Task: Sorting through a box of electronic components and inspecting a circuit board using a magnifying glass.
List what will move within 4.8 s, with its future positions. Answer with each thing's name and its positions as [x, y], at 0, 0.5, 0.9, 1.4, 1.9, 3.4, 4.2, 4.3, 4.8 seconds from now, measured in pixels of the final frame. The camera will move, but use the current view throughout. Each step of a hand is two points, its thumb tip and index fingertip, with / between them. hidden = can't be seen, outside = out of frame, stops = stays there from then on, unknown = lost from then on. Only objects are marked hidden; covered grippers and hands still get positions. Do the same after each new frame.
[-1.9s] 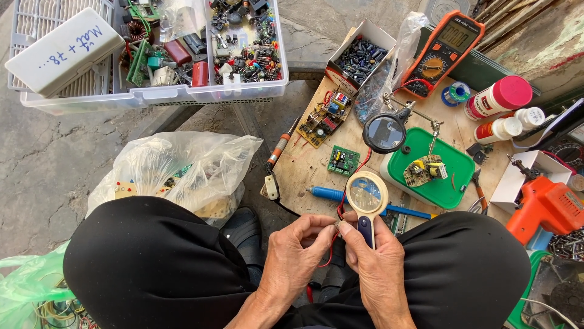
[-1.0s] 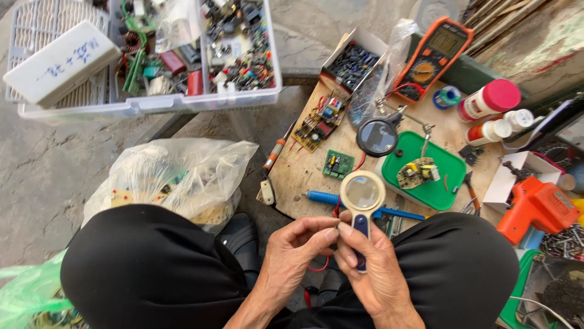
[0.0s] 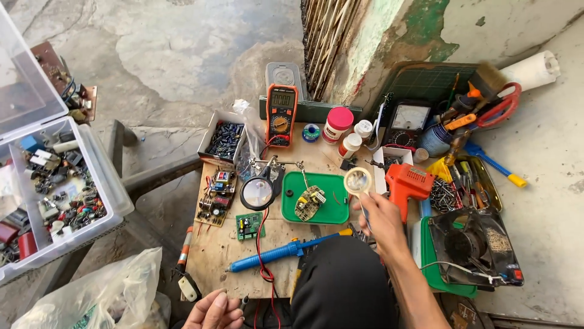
handheld magnifying glass with cream rim and blue handle: [360, 190] [328, 182] [326, 192] stops
orange soldering gun: [406, 184] [406, 184] [404, 186] [424, 190] [442, 193] [300, 279] [303, 276] stops
tiny dark electronic component: [224, 292] [266, 270] [277, 260] [267, 265] [243, 268] [213, 270] [215, 270] stops
left hand: [220, 301]/[222, 294] [258, 280]/[261, 269] [266, 269]/[272, 262] [257, 272]/[264, 265] [233, 280]/[233, 260] [206, 280]/[200, 266] [211, 280]/[202, 265] stops
right hand: [364, 197]/[355, 202] [335, 193]/[334, 189] [408, 214]/[417, 215] [414, 201]/[408, 207] [456, 163]/[435, 154] [293, 305]/[289, 283] [295, 301]/[291, 296] [294, 302]/[290, 294] [296, 300]/[292, 299]

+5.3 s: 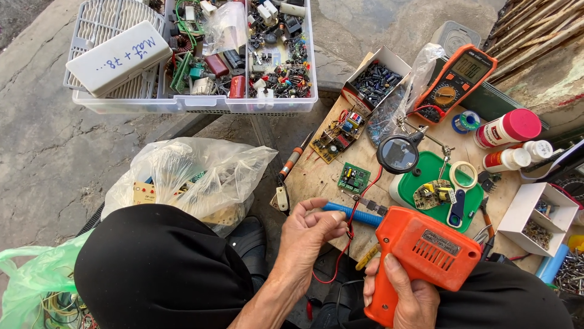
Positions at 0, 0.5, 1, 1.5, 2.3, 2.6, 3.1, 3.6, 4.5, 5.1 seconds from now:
orange soldering gun: [422, 249] [418, 256] [415, 255] [413, 256] [415, 257] [412, 258] stops
right hand: [391, 260]/[384, 252] [389, 272]/[383, 260] [385, 271]/[372, 269] [382, 272]/[376, 265] [383, 272]/[381, 259] [381, 275]/[379, 261] [379, 273]/[378, 259] [381, 274]/[379, 257] [381, 273]/[377, 263] [380, 273]/[375, 263]

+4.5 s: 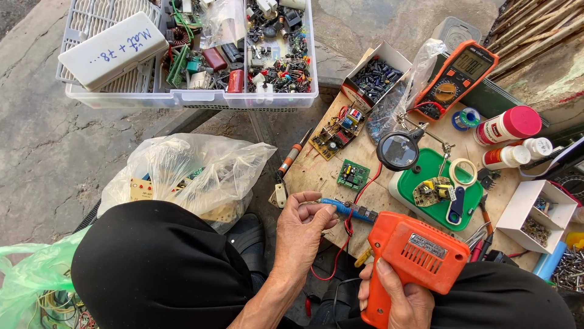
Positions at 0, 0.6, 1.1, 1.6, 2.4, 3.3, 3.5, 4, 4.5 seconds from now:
orange soldering gun: [415, 251] [412, 251] [412, 249] [412, 251] [415, 248] outside [551, 225] [547, 229] [544, 223]
tiny dark electronic component: [334, 205] [332, 203] [334, 204] [332, 203] [335, 202] [345, 220] [340, 229] [362, 239] [418, 262]
left hand: [330, 210]/[320, 197] [330, 208]/[317, 196] [332, 208]/[319, 195] [331, 208]/[318, 194] [331, 207]/[321, 194] [337, 222]/[336, 217] [330, 229]/[330, 225] [354, 238]/[355, 235] [412, 266]/[406, 241]
right hand: [384, 267]/[380, 257] [383, 268]/[378, 257] [382, 263]/[372, 260] [383, 268]/[380, 253] [385, 262]/[377, 257] outside/[565, 200] [543, 223]/[520, 218] [536, 227]/[522, 225] outside/[554, 316]

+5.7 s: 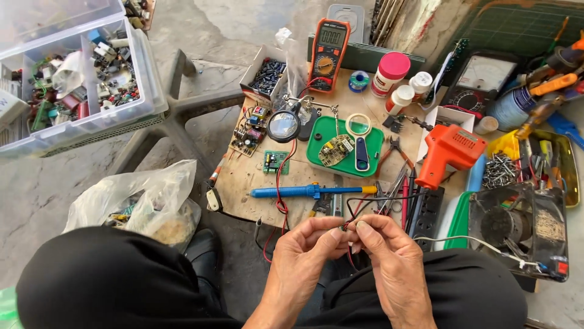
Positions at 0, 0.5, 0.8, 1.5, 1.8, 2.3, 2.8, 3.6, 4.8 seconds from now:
oval beige circuit board: [336, 150] [336, 150] [336, 150] [336, 150] [336, 150] [336, 150] [336, 150] [326, 148] [307, 210]
tiny dark electronic component: [344, 228] [339, 228] [328, 230] [322, 230] [320, 229] [320, 229] [331, 225] [342, 225] [336, 214]
left hand: [336, 234]/[344, 224] [332, 237]/[339, 233] [321, 240]/[326, 235] [313, 240]/[315, 232] [311, 238]/[315, 232] [310, 239]/[314, 232] [315, 229]/[318, 217] [322, 162]/[308, 148] [298, 224]/[301, 214]
right hand: [365, 231]/[358, 222] [350, 233]/[341, 230] [336, 233]/[330, 229] [332, 234]/[325, 230] [332, 234]/[324, 230] [331, 233]/[323, 231] [339, 231]/[334, 226] [348, 230]/[345, 226] [342, 222]/[342, 213]

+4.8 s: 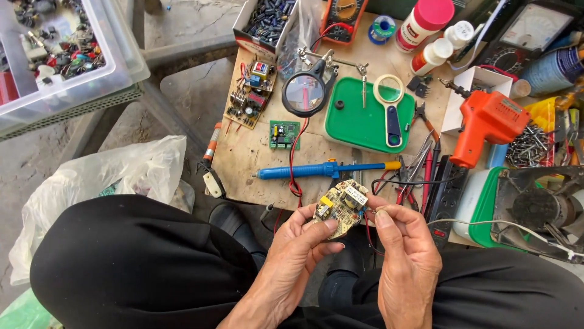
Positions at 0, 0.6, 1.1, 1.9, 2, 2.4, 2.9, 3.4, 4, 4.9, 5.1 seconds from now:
oval beige circuit board: [341, 207] [316, 198] [321, 199] [320, 198] [320, 198] [321, 199] [321, 199] [320, 200] [318, 210] stops
tiny dark electronic component: [374, 211] [340, 198] [330, 201] [344, 196] stops
left hand: [331, 224]/[328, 207] [311, 216]/[307, 201] [315, 216]/[309, 200] [311, 218]/[309, 202] [310, 219]/[309, 203] [310, 219]/[309, 203] [309, 219]/[312, 203] [314, 222]/[312, 208] [322, 235]/[315, 213] stops
right hand: [383, 221]/[380, 210] [347, 206]/[346, 196] [333, 209]/[330, 202] [350, 203]/[347, 196] [350, 203]/[348, 196] [353, 204]/[352, 195] [353, 206]/[352, 197] [354, 204]/[350, 196] [346, 203]/[341, 193] stops

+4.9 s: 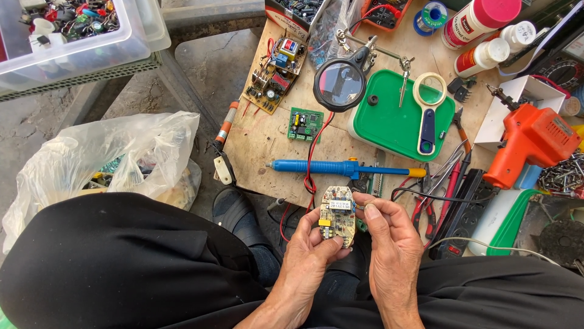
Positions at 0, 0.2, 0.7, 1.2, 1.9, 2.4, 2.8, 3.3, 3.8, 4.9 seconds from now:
handheld magnifying glass with cream rim and blue handle: [429, 106] [429, 106] [429, 106] [429, 106] [435, 116] [432, 203] [386, 226] [345, 241] stops
oval beige circuit board: [338, 216] [337, 216] [337, 217] [325, 215] [325, 206] [324, 205] [322, 205] [323, 200] stops
left hand: [337, 242]/[329, 210] [337, 242]/[328, 210] [326, 230]/[328, 210] [316, 224]/[317, 213] [311, 216]/[321, 197] [310, 212]/[323, 195] [310, 212]/[320, 196] [312, 216]/[318, 196] stops
right hand: [371, 212]/[365, 203] [371, 212]/[365, 202] [368, 216]/[361, 208] [394, 128]/[392, 126] [425, 129]/[428, 129] [426, 227]/[414, 199] [393, 241]/[376, 220] [350, 253]/[339, 236] stops

